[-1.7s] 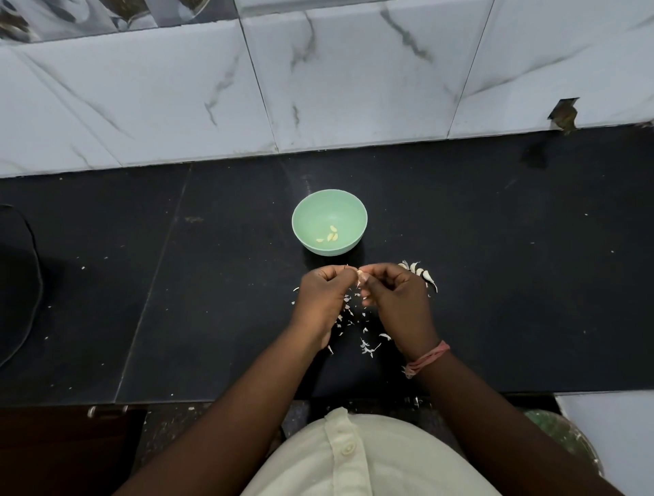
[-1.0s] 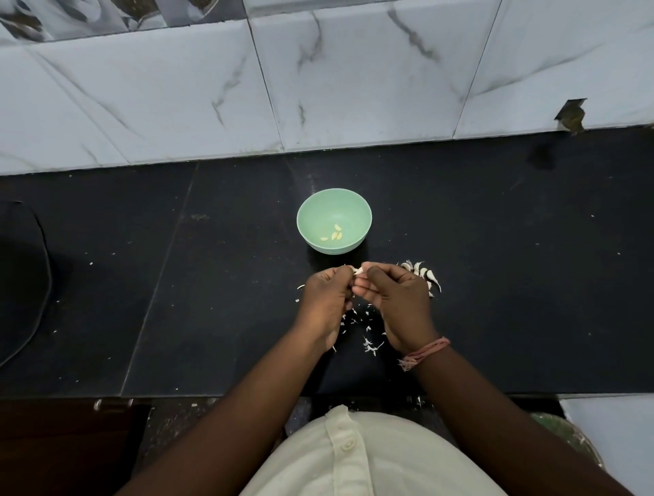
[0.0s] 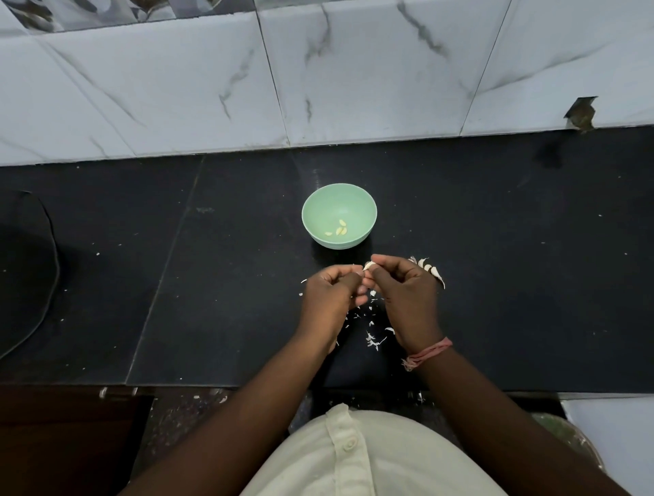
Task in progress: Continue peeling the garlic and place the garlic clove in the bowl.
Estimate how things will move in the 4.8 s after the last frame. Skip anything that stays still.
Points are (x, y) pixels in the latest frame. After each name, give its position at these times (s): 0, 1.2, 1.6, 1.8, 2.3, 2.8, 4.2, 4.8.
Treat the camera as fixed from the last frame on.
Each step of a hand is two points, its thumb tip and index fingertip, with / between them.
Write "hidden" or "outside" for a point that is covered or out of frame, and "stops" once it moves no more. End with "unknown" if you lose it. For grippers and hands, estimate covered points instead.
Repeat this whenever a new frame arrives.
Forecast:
small garlic clove: (369, 266) (361, 269) (360, 271) (361, 273) (364, 273) (359, 286) (358, 285) (353, 285)
left hand: (360, 275)/(364, 272) (356, 274)/(361, 276) (357, 277)/(363, 277) (352, 280)/(355, 279) (353, 285)/(356, 281) (357, 281)/(357, 283) (353, 285)/(358, 279) (351, 289)/(355, 278)
right hand: (372, 268)/(373, 260) (369, 272)/(361, 268) (370, 272)/(359, 272) (372, 275)/(360, 274) (373, 276)/(369, 274) (374, 289)/(362, 288) (366, 284)/(364, 286) (371, 279)/(368, 277)

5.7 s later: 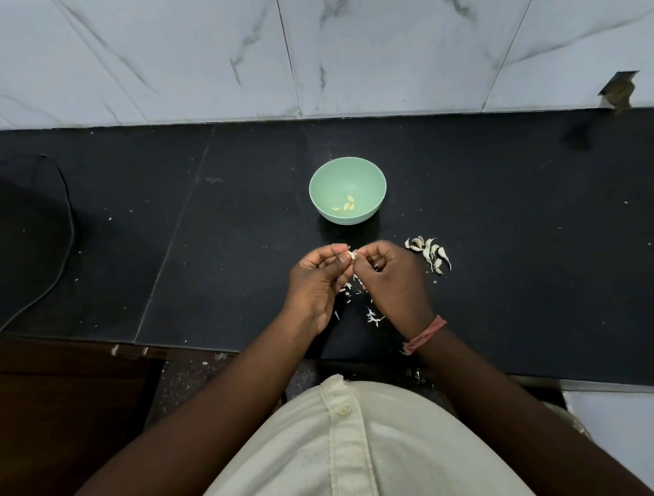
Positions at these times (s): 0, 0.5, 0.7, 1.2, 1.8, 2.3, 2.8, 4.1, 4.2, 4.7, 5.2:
small garlic clove: (353, 255) (356, 254) (358, 254) (356, 251) (347, 253) (350, 250) (346, 258) (339, 258) (341, 258) stops
left hand: (349, 259)/(348, 250) (351, 257)/(352, 249) (353, 255)/(355, 247) (353, 255)/(356, 246) (346, 261)/(345, 248) (348, 257)/(349, 247) (343, 265)/(343, 248) (341, 266)/(335, 256) (343, 266)/(337, 256) (345, 267)/(343, 257) (343, 263)/(344, 250)
right hand: (357, 258)/(355, 262) (360, 259)/(359, 264) (359, 260)/(362, 263) (356, 258)/(358, 261) (355, 254)/(351, 257) (351, 256)/(354, 261) (367, 250)/(363, 251) (345, 258)/(343, 259) stops

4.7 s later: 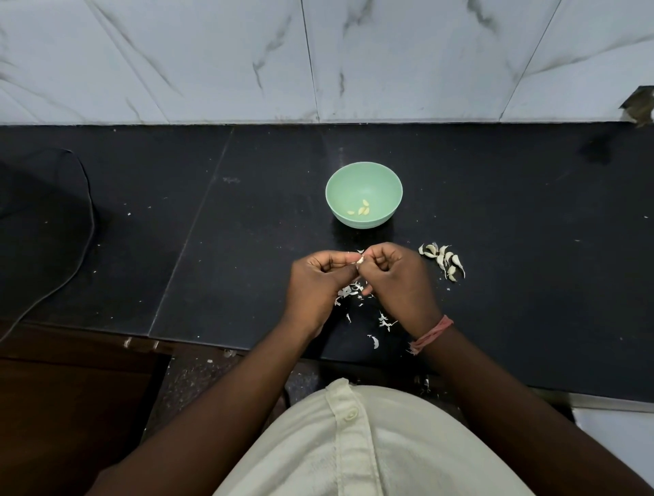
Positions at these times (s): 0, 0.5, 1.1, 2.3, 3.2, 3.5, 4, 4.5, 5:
small garlic clove: (360, 261) (359, 257) (349, 252) (371, 273) (357, 278) (362, 277) (375, 270) (369, 275) (364, 278)
left hand: (360, 269)/(359, 260) (358, 266)/(360, 253) (348, 259)/(348, 247) (365, 277)/(369, 276) (353, 282)/(355, 289) (353, 284)/(360, 290) (354, 280)/(353, 278) (365, 280)/(359, 273) (356, 280)/(357, 272)
right hand: (364, 262)/(362, 265) (361, 259)/(359, 265) (378, 253)/(370, 260) (379, 274)/(376, 273) (366, 283)/(357, 273) (370, 282)/(364, 275) (381, 275)/(372, 270) (372, 281)/(367, 277) (373, 280)/(382, 249)

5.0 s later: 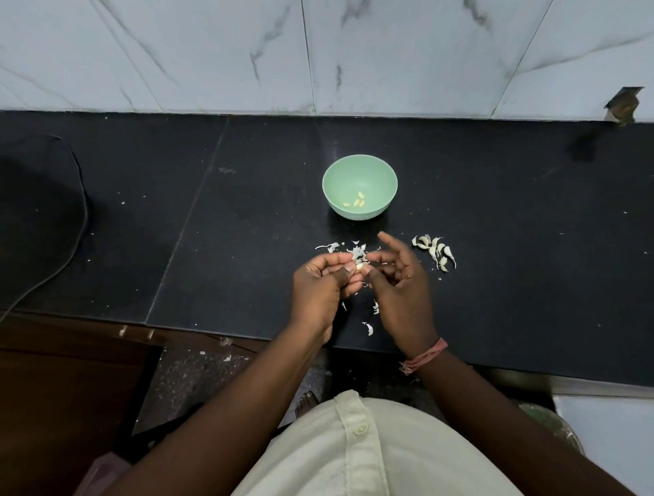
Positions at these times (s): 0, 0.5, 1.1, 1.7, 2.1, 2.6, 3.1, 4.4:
small garlic clove: (361, 266) (366, 262) (363, 259) (355, 253) (360, 252) (360, 246) (361, 241) (347, 200)
left hand: (353, 268)/(354, 260) (357, 261)/(345, 257) (359, 265)/(347, 242) (354, 256)/(349, 242) (356, 254)/(353, 239) (358, 246)/(350, 235) (356, 239)/(348, 227) (337, 237)/(344, 230)
right hand: (369, 268)/(378, 238) (374, 262)/(376, 245) (369, 261)/(389, 255) (365, 258)/(377, 232) (366, 256)/(385, 209) (366, 247)/(398, 203) (369, 238)/(390, 208) (376, 191)/(380, 173)

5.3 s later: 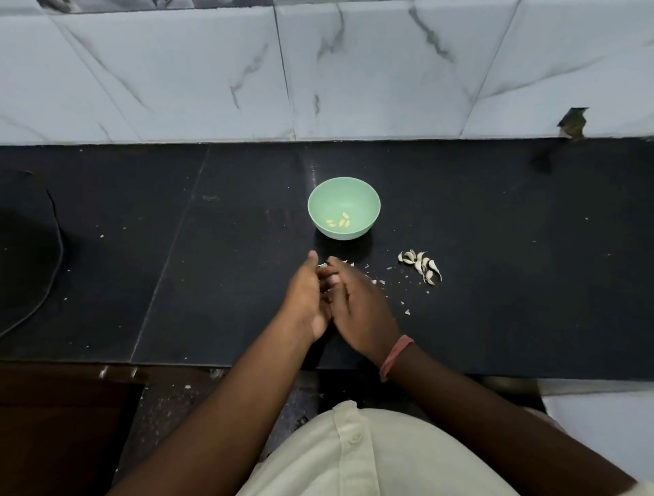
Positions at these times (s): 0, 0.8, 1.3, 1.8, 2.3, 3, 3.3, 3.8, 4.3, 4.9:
garlic clove with a thin stem: hidden hidden hidden (393, 277) (394, 271) (384, 275) (373, 282) hidden hidden (383, 277)
left hand: (317, 252)/(342, 270) (377, 264)/(391, 269) (393, 272)/(402, 272) (390, 273)/(390, 270) (391, 273)/(393, 276) (376, 277)/(380, 276) (368, 282)/(375, 279) (369, 283)/(377, 281) (368, 291)/(380, 286) (381, 282)/(384, 280)
right hand: (339, 279)/(332, 260) (422, 263)/(423, 268) (425, 269)/(424, 267) (398, 273)/(390, 274) (402, 275)/(394, 274) (387, 282)/(388, 277) (395, 289)/(388, 290) (392, 286)/(390, 298) (396, 285)/(393, 294) (389, 281)/(384, 283)

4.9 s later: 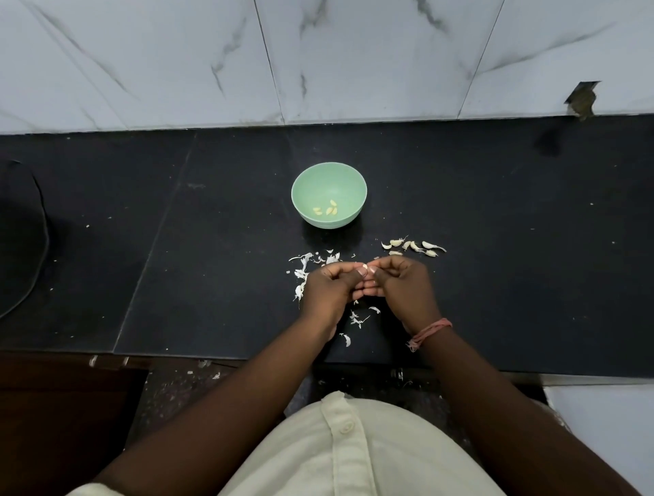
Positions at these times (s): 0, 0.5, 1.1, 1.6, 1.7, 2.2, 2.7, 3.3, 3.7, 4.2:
garlic clove with a thin stem: (366, 267) (357, 262) (355, 262) (352, 262) (353, 263) (351, 265) (348, 259) (346, 261) (355, 269) (352, 268)
left hand: (363, 273)/(367, 270) (353, 271)/(355, 261) (350, 267)/(352, 259) (351, 262)/(356, 254) (351, 264)/(354, 255) (347, 265)/(345, 261) (346, 262)/(344, 258) (344, 263)/(343, 259) (355, 273)/(355, 268) (353, 273)/(354, 267)
right hand: (372, 271)/(367, 273) (362, 262)/(359, 264) (364, 265)/(356, 268) (362, 262)/(358, 246) (362, 260)/(361, 247) (357, 263)/(361, 254) (350, 260)/(358, 252) (344, 263)/(361, 259) (356, 272)/(370, 265) (361, 272)/(374, 269)

